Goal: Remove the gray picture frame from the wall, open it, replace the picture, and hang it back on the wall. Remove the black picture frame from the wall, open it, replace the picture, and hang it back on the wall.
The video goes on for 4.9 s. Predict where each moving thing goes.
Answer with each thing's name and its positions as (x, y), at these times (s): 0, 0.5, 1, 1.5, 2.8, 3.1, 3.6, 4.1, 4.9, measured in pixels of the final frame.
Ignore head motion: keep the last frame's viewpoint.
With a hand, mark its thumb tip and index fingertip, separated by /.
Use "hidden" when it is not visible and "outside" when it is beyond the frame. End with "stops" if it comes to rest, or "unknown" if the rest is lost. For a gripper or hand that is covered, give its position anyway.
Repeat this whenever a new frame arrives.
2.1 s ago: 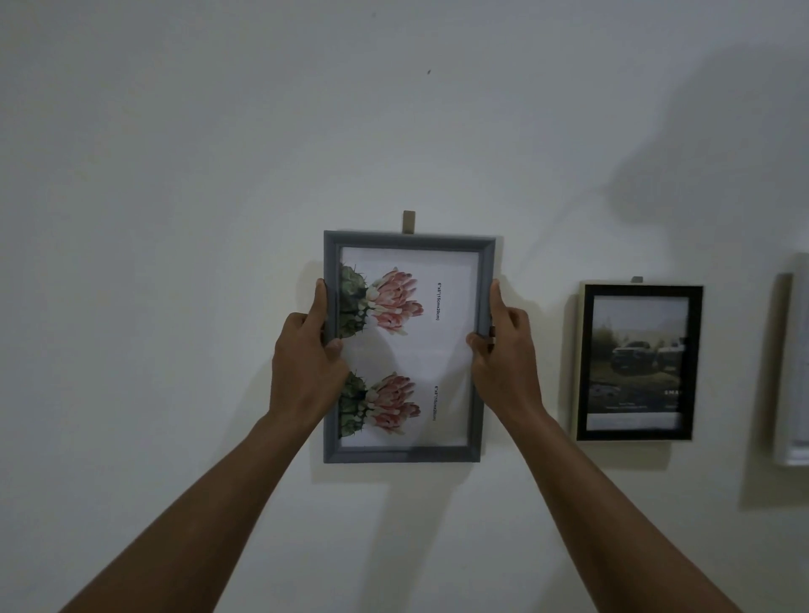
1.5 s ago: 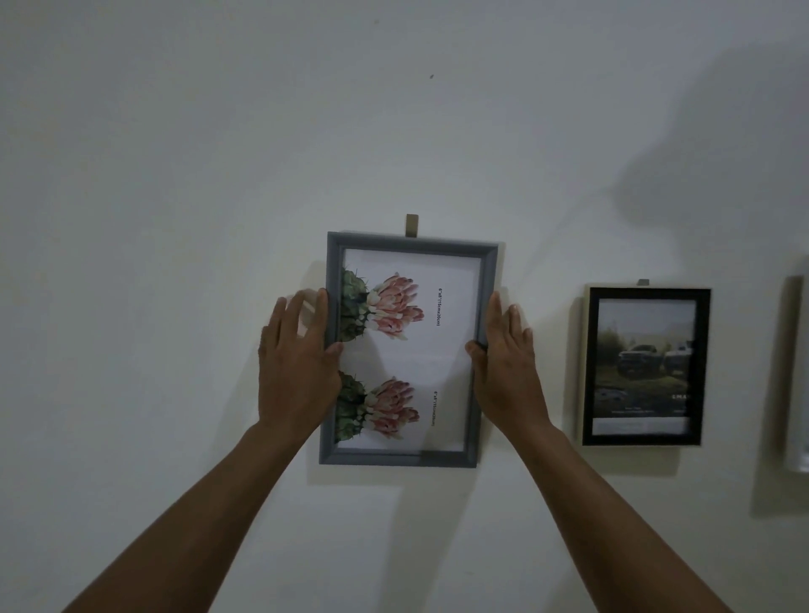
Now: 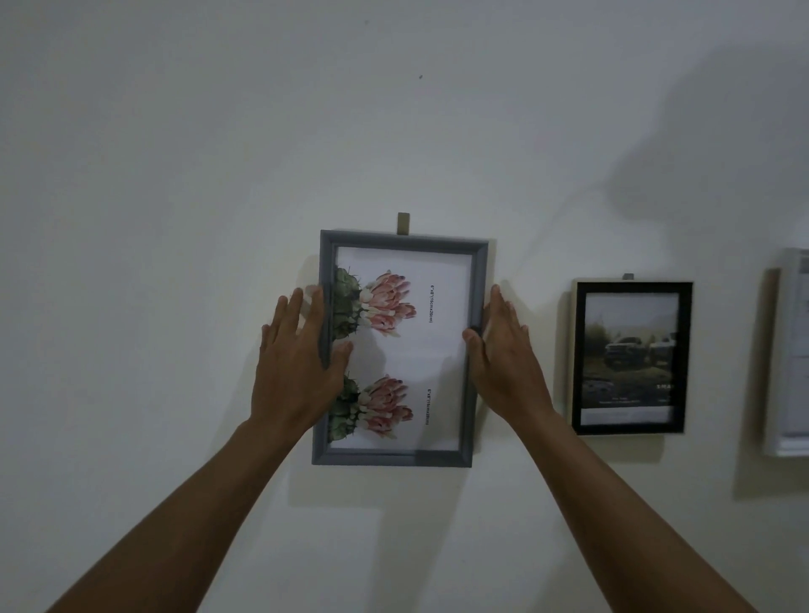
black picture frame with gray back: (631, 358) (631, 358) (640, 357) (656, 363) outside outside outside outside outside
truck picture with pale sky: (629, 358) (629, 358) (644, 357) (662, 364) outside outside hidden hidden hidden
left hand: (352, 341)/(314, 286) (559, 360)/(540, 331) (599, 380)/(585, 345) (601, 382)/(598, 345) outside outside outside outside outside
right hand: (469, 329)/(495, 287) (620, 350)/(625, 323) (689, 377)/(692, 347) (708, 383)/(707, 346) outside outside outside outside outside

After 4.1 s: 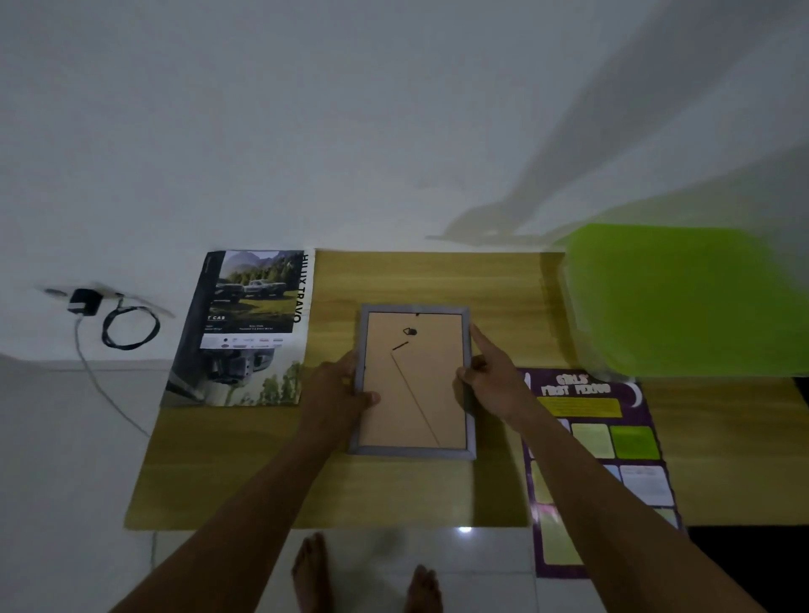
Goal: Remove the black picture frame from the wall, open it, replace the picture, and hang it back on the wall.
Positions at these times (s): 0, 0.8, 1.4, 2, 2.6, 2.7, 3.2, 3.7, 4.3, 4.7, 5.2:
left hand: (380, 396)/(363, 352) (392, 451)/(355, 379) (403, 437)/(365, 364) (402, 438)/(363, 362) (400, 437)/(357, 358) (400, 435)/(357, 359) (399, 435)/(357, 359) (397, 433)/(351, 366) (397, 434)/(352, 366) (392, 442)/(355, 365) (389, 449)/(352, 366)
right hand: (463, 370)/(472, 327) (443, 382)/(451, 368) (460, 370)/(463, 348) (459, 365)/(460, 350) (413, 313)/(416, 307) (413, 312)/(416, 308) (417, 307)/(418, 310) (372, 359)/(360, 340) (372, 361)/(371, 323) (416, 379)/(426, 357) (408, 370)/(426, 350)

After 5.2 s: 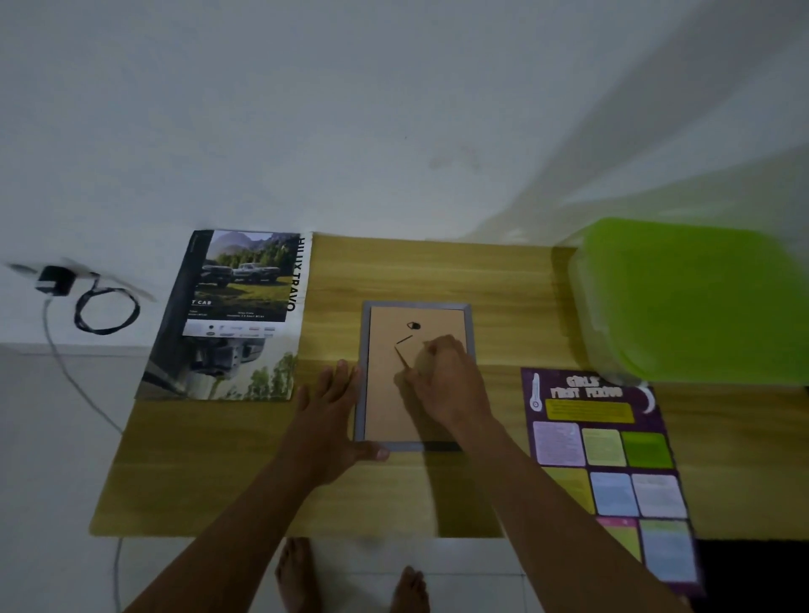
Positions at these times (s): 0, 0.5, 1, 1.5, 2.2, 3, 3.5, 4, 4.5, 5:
black picture frame with gray back: (416, 375) (419, 376) (421, 375) (422, 374) (408, 376) (408, 375) (409, 394) stops
brown backing board: (416, 374) (434, 333) (514, 309) (508, 301) (516, 294) stops
truck picture with pale sky: hidden (422, 372) (422, 372) (422, 372) (406, 376) (404, 372) (408, 369) (401, 343) (406, 345) (467, 371)
left hand: (391, 452)/(351, 360) (391, 453)/(354, 362) (395, 443)/(354, 359) (396, 442)/(353, 359) (386, 451)/(352, 362) (391, 443)/(355, 356) (388, 402)/(353, 353) (388, 358)/(390, 333) (362, 329)/(329, 277) (417, 365)/(393, 283)
right hand: (412, 366)/(431, 345) (425, 334)/(448, 309) (513, 298)/(528, 292) (510, 304)/(519, 286) (420, 381)/(456, 346) (415, 380)/(447, 350) (430, 360)/(444, 324) (422, 306)/(426, 310) (480, 308)/(462, 303) (522, 362)/(544, 309)

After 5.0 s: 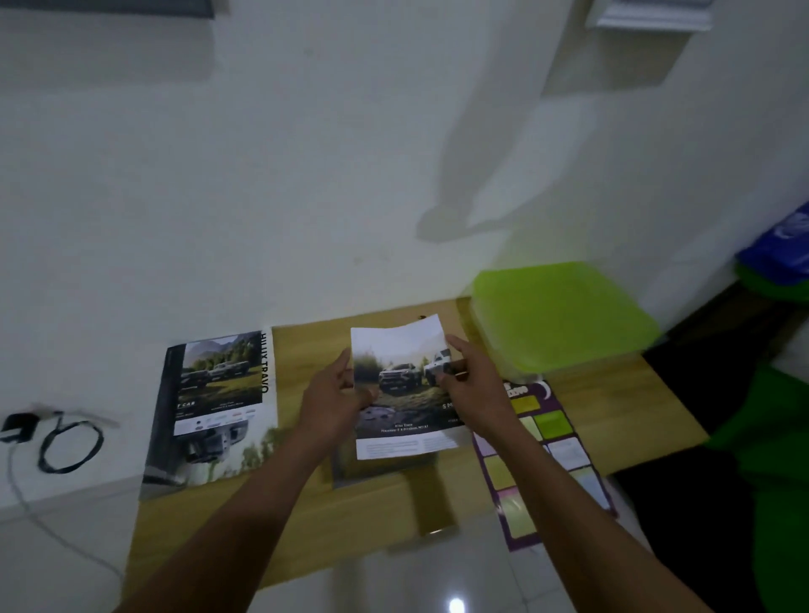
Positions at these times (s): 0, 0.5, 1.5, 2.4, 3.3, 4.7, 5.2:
truck picture with pale sky: (406, 387) (509, 457) (522, 453) (529, 450) stops
truck picture with mountains: (219, 382) (219, 382) (219, 382) (219, 377) (214, 368) (363, 422) (371, 415)
left hand: (373, 392)/(345, 343) (486, 471)/(483, 418) (502, 449)/(483, 420) (195, 410)/(188, 401) (178, 397)/(177, 377) (333, 429)/(328, 390) (347, 431)/(327, 397)
right hand: (438, 372)/(443, 336) (539, 442)/(533, 411) (534, 426)/(526, 410) (243, 396)/(255, 393) (227, 374)/(244, 367) (390, 405)/(386, 381) (391, 406)/(394, 382)

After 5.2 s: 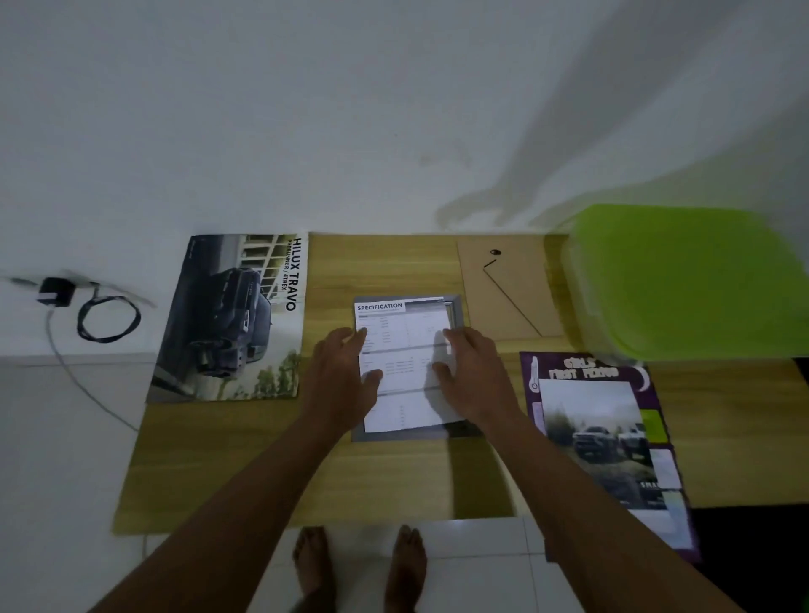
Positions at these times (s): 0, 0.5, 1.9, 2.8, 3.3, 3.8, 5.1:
brown backing board: (507, 287) (507, 287) (507, 287) (427, 342) (413, 361) (410, 359) (412, 354)
left hand: (377, 380)/(360, 333) (387, 387)/(383, 338) (376, 419)/(355, 329) (373, 427)/(356, 335) (365, 436)/(353, 336) (363, 437)/(353, 335) (383, 417)/(355, 332)
right hand: (436, 361)/(445, 331) (426, 388)/(444, 342) (504, 294)/(528, 279) (428, 340)/(454, 328) (409, 357)/(437, 350) (409, 354)/(436, 345) (405, 390)/(418, 344)

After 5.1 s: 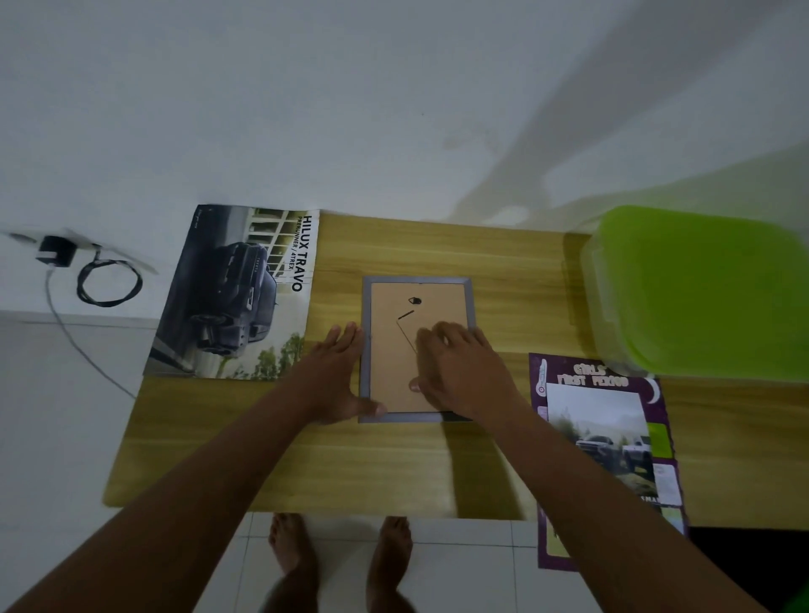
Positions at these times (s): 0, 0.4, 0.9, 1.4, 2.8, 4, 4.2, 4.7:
left hand: (385, 410)/(362, 320) (388, 397)/(361, 320) (387, 395)/(360, 319) (388, 394)/(359, 318) (386, 396)/(358, 320) (386, 399)/(360, 320) (389, 399)/(362, 323) (385, 370)/(366, 321)
right hand: (410, 384)/(426, 337) (413, 337)/(430, 299) (415, 330)/(420, 283) (414, 329)/(422, 283) (476, 333)/(453, 300) (466, 340)/(459, 307) (476, 362)/(479, 345) (464, 379)/(479, 329)

